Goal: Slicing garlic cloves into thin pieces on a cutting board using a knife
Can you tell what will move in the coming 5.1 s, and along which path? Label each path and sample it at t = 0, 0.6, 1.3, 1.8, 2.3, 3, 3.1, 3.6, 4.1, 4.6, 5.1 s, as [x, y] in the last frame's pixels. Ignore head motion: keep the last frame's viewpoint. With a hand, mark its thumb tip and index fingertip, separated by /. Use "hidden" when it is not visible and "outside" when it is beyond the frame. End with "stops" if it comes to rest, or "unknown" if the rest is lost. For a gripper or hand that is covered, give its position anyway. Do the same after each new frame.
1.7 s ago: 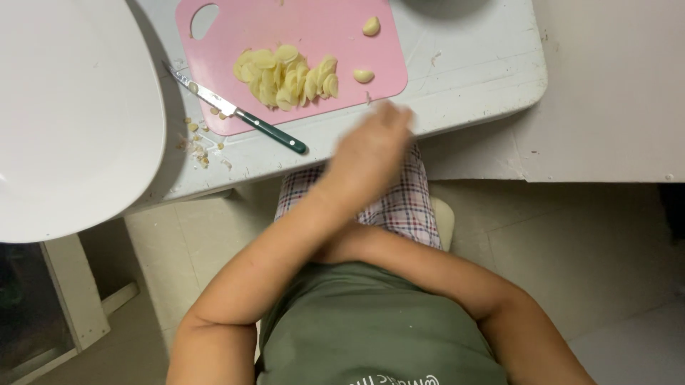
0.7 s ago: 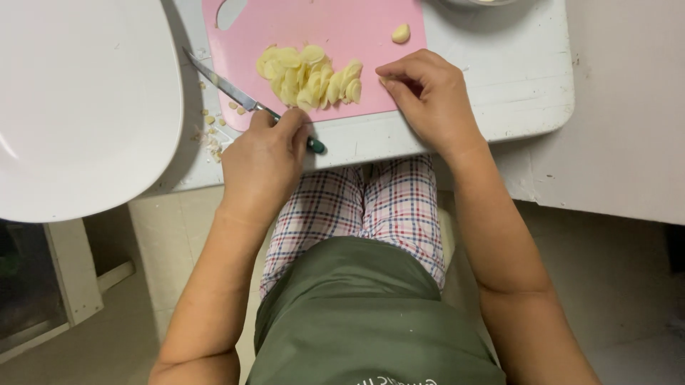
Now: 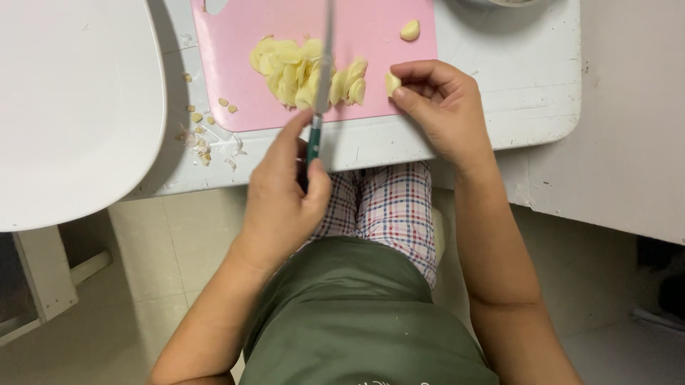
green-handled knife: [319, 112] [356, 126] [361, 126] [364, 127] [362, 128] [360, 129] [360, 129] [362, 127] stops
left hand: [314, 164]/[308, 111] [337, 179]/[342, 136] [342, 186]/[348, 140] [346, 191]/[352, 143] [348, 190]/[353, 141] [340, 194]/[349, 143] [340, 194]/[349, 143] [342, 193]/[351, 141] [344, 187]/[353, 135] stops

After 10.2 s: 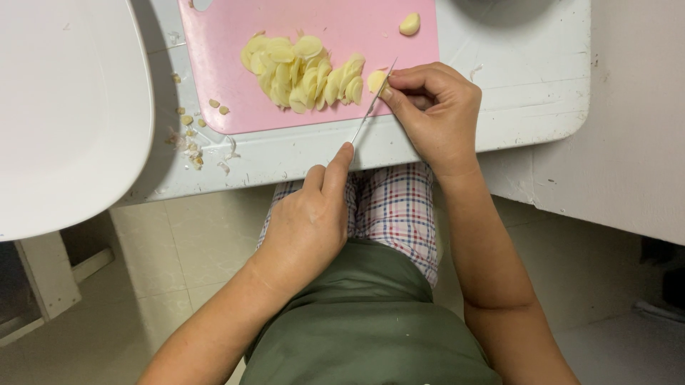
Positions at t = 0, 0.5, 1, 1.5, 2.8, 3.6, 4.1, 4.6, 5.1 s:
green-handled knife: [355, 135] [359, 132] [360, 130] [353, 137] [361, 122] [365, 124] [363, 127] [364, 126] [361, 120]
left hand: [334, 200]/[345, 147] [339, 195]/[349, 144] [339, 195]/[350, 143] [336, 195]/[346, 143] [341, 186]/[349, 134] [344, 186]/[353, 136] [341, 190]/[352, 138] [341, 189]/[353, 137] [342, 180]/[353, 129]

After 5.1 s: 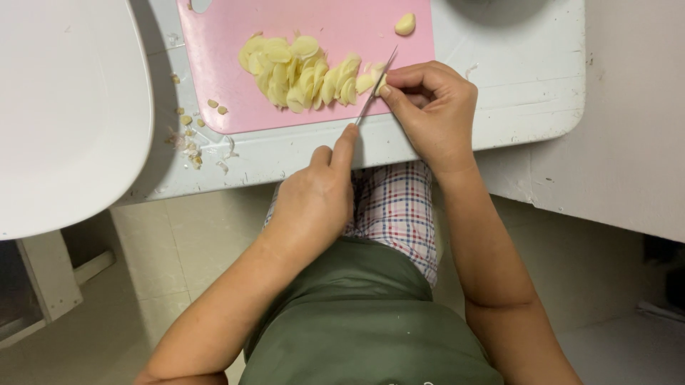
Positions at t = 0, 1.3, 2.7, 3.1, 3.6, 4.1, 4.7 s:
green-handled knife: [359, 120] [362, 124] [351, 127] [355, 135] [357, 132] [361, 125] [356, 131]
left hand: [341, 180]/[350, 129] [337, 187]/[351, 134] [334, 188]/[342, 136] [333, 198]/[344, 147] [333, 196]/[346, 143] stops

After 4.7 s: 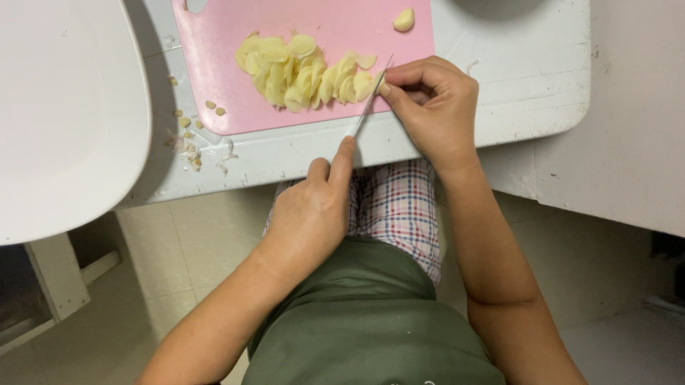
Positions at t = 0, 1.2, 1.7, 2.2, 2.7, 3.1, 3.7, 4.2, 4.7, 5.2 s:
green-handled knife: [355, 128] [355, 134] [363, 122] [363, 123] [364, 116] [355, 126] [356, 128] [355, 134] [359, 128] [361, 128]
left hand: [335, 191]/[347, 138] [333, 198]/[343, 147] [341, 184]/[352, 132] [339, 184]/[352, 133] [340, 179]/[354, 126] [337, 186]/[345, 133] [336, 192]/[345, 139] [338, 196]/[345, 145] [340, 191]/[350, 140] [339, 189]/[352, 139]

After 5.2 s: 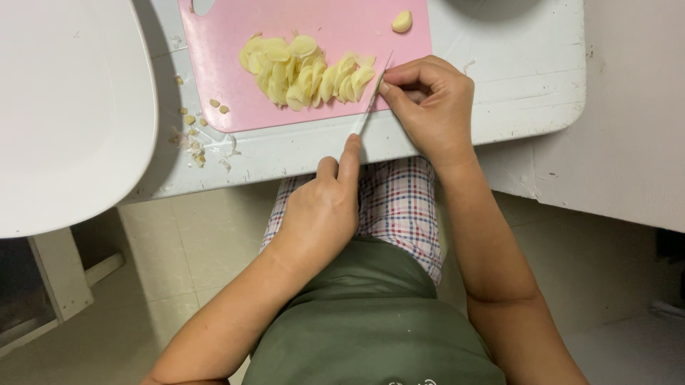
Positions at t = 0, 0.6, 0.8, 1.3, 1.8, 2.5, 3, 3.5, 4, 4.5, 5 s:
green-handled knife: [361, 126] [367, 114] [357, 128] [350, 126] [342, 136] [334, 127] [344, 143] [346, 143] [351, 136] [337, 142] [294, 145]
peeled garlic clove: [381, 82] [380, 83] [384, 80] [368, 88] hidden hidden hidden hidden hidden hidden hidden
peeled garlic clove: [401, 21] [401, 21] [401, 21] [401, 21] [401, 21] [402, 68] [391, 79] [391, 79] [391, 80] [404, 80] hidden
left hand: [339, 186]/[352, 136] [348, 173]/[358, 122] [333, 188]/[347, 135] [329, 173]/[340, 132] [321, 166]/[337, 140] [319, 175]/[322, 132] [324, 194]/[333, 150] [325, 190]/[335, 148] [336, 187]/[342, 142] [305, 200]/[334, 150] [263, 209]/[283, 164]
right hand: [384, 83]/[387, 81] [383, 83]/[387, 81] [384, 81]/[389, 72] [367, 98]/[373, 87] [441, 7]/outside [406, 74]/[409, 44] [394, 84]/[393, 75] [394, 85]/[392, 75] [393, 85]/[393, 77] [419, 75]/[394, 74] [372, 81]/[380, 85]

